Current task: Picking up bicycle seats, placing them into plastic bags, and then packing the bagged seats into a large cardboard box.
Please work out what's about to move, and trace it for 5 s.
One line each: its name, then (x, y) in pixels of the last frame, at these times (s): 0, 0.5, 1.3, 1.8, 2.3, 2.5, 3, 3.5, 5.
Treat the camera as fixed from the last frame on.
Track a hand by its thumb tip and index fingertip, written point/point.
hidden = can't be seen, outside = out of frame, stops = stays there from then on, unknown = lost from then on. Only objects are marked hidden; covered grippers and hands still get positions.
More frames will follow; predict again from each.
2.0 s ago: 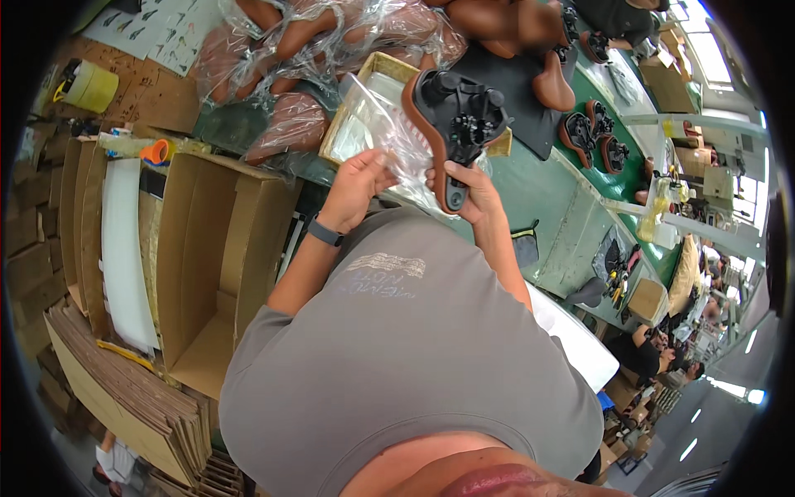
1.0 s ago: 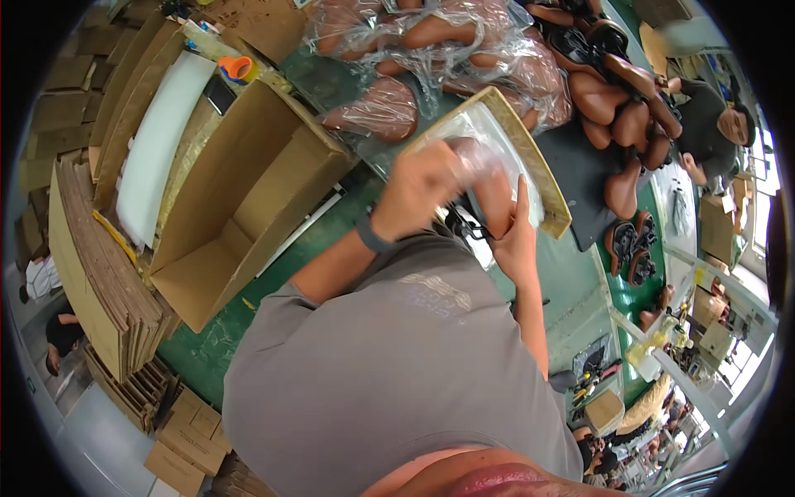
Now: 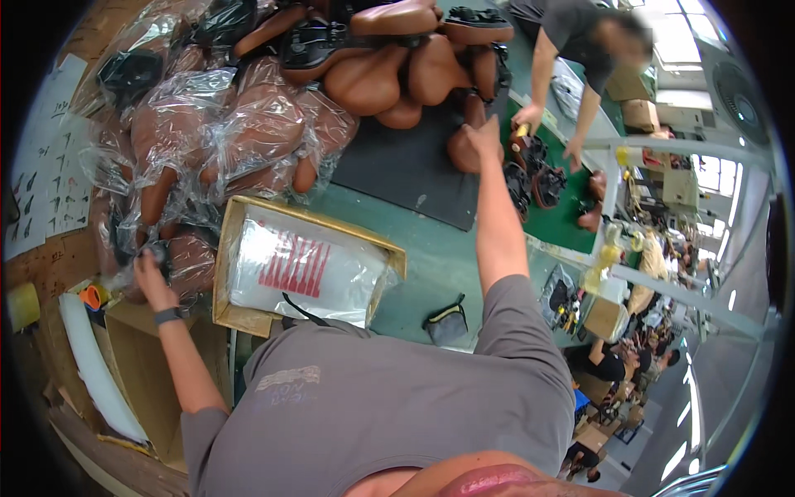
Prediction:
brown bicycle seat: (466, 144) (426, 215) (406, 317) (369, 392) (503, 395) (503, 382) (342, 344) (266, 337) (86, 187)
clear plastic bag: hidden hidden hidden hidden (294, 268) (294, 267) (271, 330) (203, 377) (96, 190)
left hand: (145, 250)/(138, 249) (286, 271)/(283, 251) (418, 451)/(429, 425) (355, 406)/(321, 365) (360, 275)/(349, 273) (345, 273)/(342, 271) (328, 347)/(328, 341) (177, 360)/(185, 353) (72, 273)/(77, 262)
right hand: (462, 122)/(498, 111) (417, 181)/(440, 175) (448, 387)/(397, 392) (408, 393)/(348, 416) (465, 442)/(470, 406) (457, 418)/(464, 397) (351, 371)/(340, 354) (291, 392)/(278, 352) (327, 119)/(327, 66)

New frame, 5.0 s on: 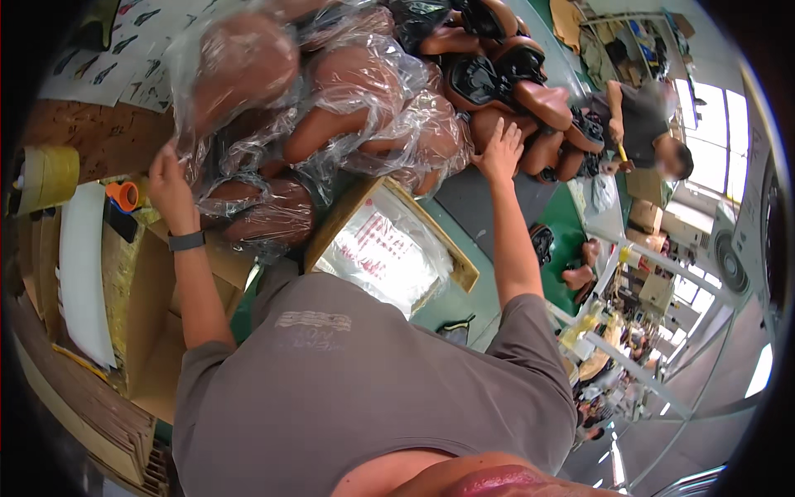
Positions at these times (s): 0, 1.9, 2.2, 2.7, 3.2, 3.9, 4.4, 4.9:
brown bicycle seat: (494, 127) (497, 398) (475, 355) (448, 325) (413, 252) (283, 63) stops
clear plastic bag: hidden (393, 262) (402, 290) (351, 339) (418, 328) (280, 67) stops
brown bicycle seat: hidden hidden hidden (532, 140) (532, 140) (523, 118) (548, 211) (484, 356)
left hand: (160, 151)/(168, 141) (417, 273)/(411, 268) (411, 290)/(412, 287) (305, 295)/(314, 291) (348, 360)/(345, 348) (262, 152)/(229, 135) (416, 250)/(431, 232) (491, 388)/(537, 360)
right hand: (476, 152)/(502, 118) (459, 404)/(469, 391) (443, 370)/(449, 354) (417, 363)/(410, 331) (386, 301)/(399, 271) (572, 131)/(567, 156) (537, 281)/(531, 247) (486, 393)/(455, 387)

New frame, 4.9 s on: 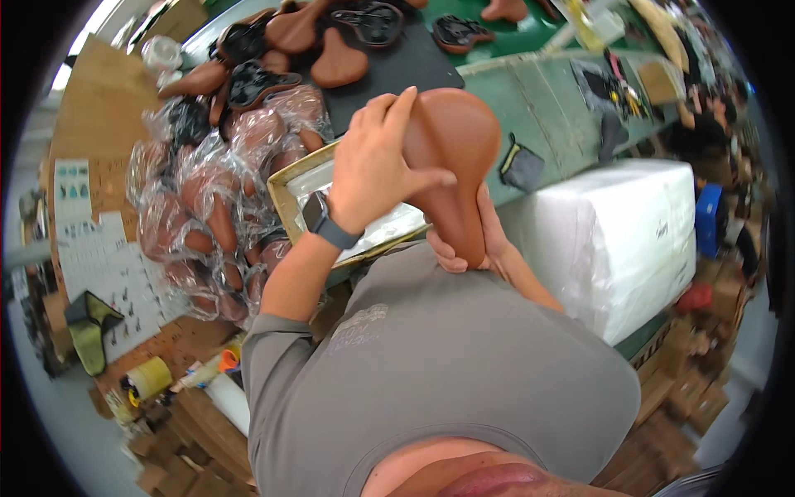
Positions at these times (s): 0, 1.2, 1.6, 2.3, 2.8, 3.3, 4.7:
brown bicycle seat: (452, 155) (494, 146) (358, 186) (307, 169) (304, 220) (137, 214) hidden
clear plastic bag: (354, 214) (351, 207) (333, 234) (285, 287) (236, 307) (131, 224) hidden
brown bicycle seat: (338, 62) (338, 62) (338, 62) (338, 62) (338, 62) (338, 62) (471, 126)
left hand: (446, 171)/(411, 91) (385, 192)/(387, 196) (371, 237)/(379, 235) (259, 337)/(256, 330) (289, 333)/(282, 324) (285, 279)/(264, 265) (398, 186)/(400, 188)
right hand: (492, 179)/(429, 216) (508, 186)/(506, 173) (391, 214)/(381, 213) (332, 256)/(318, 231) (309, 237)/(302, 225) (161, 234)/(164, 229) (479, 153)/(484, 146)

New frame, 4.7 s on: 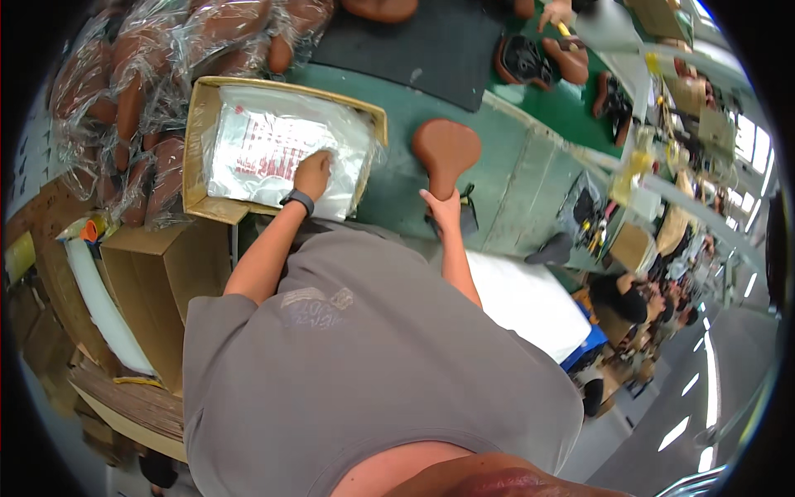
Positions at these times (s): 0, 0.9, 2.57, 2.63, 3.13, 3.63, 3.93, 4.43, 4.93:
brown bicycle seat: (445, 152) (391, 197) (413, 205) (396, 191) (388, 207) (390, 209) (392, 200) (387, 212) (404, 183)
gray and green cleaning cloth: (465, 215) (465, 215) (465, 215) (465, 215) (452, 199) (416, 166) (399, 218) (411, 192) (488, 185)
left hand: (327, 159)/(328, 160) (385, 218)/(368, 167) (391, 225)/(402, 238) (393, 221)/(394, 227) (370, 214)/(390, 230) (377, 217)/(397, 230) (373, 224)/(391, 234) (379, 221)/(399, 233) (378, 197)/(388, 212)
right hand: (427, 186)/(439, 179) (411, 268)/(441, 243) (380, 286)/(408, 264) (371, 282)/(380, 263) (457, 190)/(466, 183) (405, 169)/(410, 166) (397, 234)/(398, 224) (406, 209)/(409, 197) (505, 178)/(489, 168)

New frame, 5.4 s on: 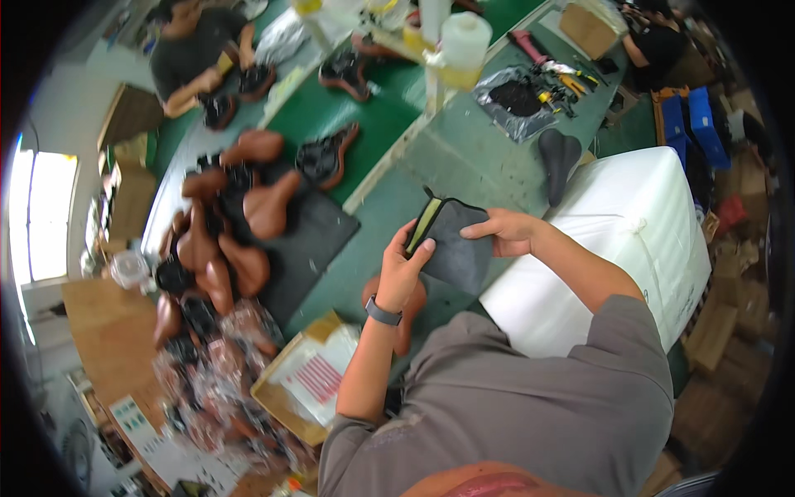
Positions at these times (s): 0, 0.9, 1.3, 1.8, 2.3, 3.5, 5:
brown bicycle seat: (397, 302) (397, 302) (397, 302) (397, 302) (397, 302) (396, 319) (398, 327)
gray and green cleaning cloth: (450, 240) (476, 8) (476, 9) (473, 12) (467, 9) (392, 369) (405, 303)
left hand: (434, 239)/(421, 219) (467, 59)/(453, 49) (467, 59)/(455, 54) (466, 60)/(456, 57) (463, 60)/(448, 46) (407, 350)/(416, 345) (404, 343)/(423, 337)
right hand: (465, 226)/(450, 220) (465, 50)/(458, 19) (468, 50)/(458, 21) (468, 51)/(458, 24) (462, 47)/(457, 18) (417, 365)/(400, 369) (416, 312)/(410, 307)

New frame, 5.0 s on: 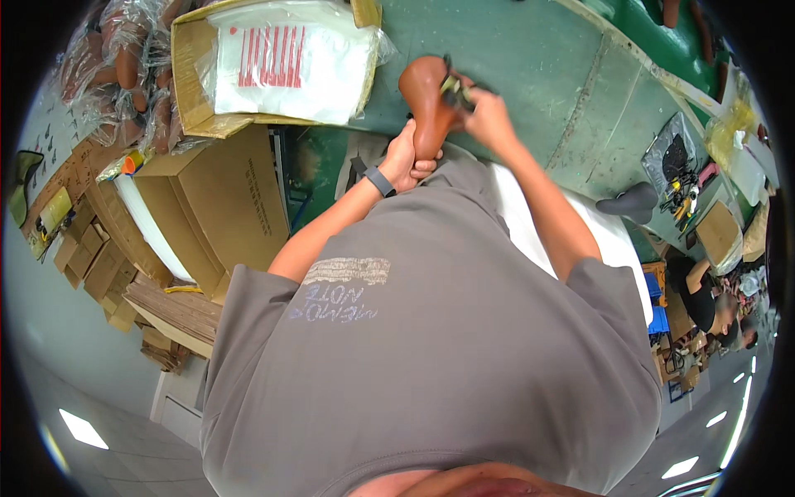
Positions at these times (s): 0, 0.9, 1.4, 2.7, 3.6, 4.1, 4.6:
brown bicycle seat: (426, 99) (443, 96) (437, 93) (447, 74) (430, 124) (153, 175) (116, 203)
clear plastic bag: (283, 60) (283, 60) (283, 60) (283, 60) (276, 61) (173, 146) (133, 206)
gray and green cleaning cloth: (462, 92) (479, 67) (453, 108) (527, 37) stops
left hand: (411, 119)/(436, 137) (415, 115)/(440, 136) (408, 115)/(430, 139) (385, 101)/(418, 127) (326, 60)/(331, 59) (219, 156)/(228, 151) (126, 195)/(131, 187)
right hand: (460, 111)/(460, 101) (476, 77)/(482, 75) (449, 118)/(455, 109) (521, 43)/(549, 35) (461, 130)/(459, 120) (221, 146)/(227, 128) (183, 180)/(169, 141)

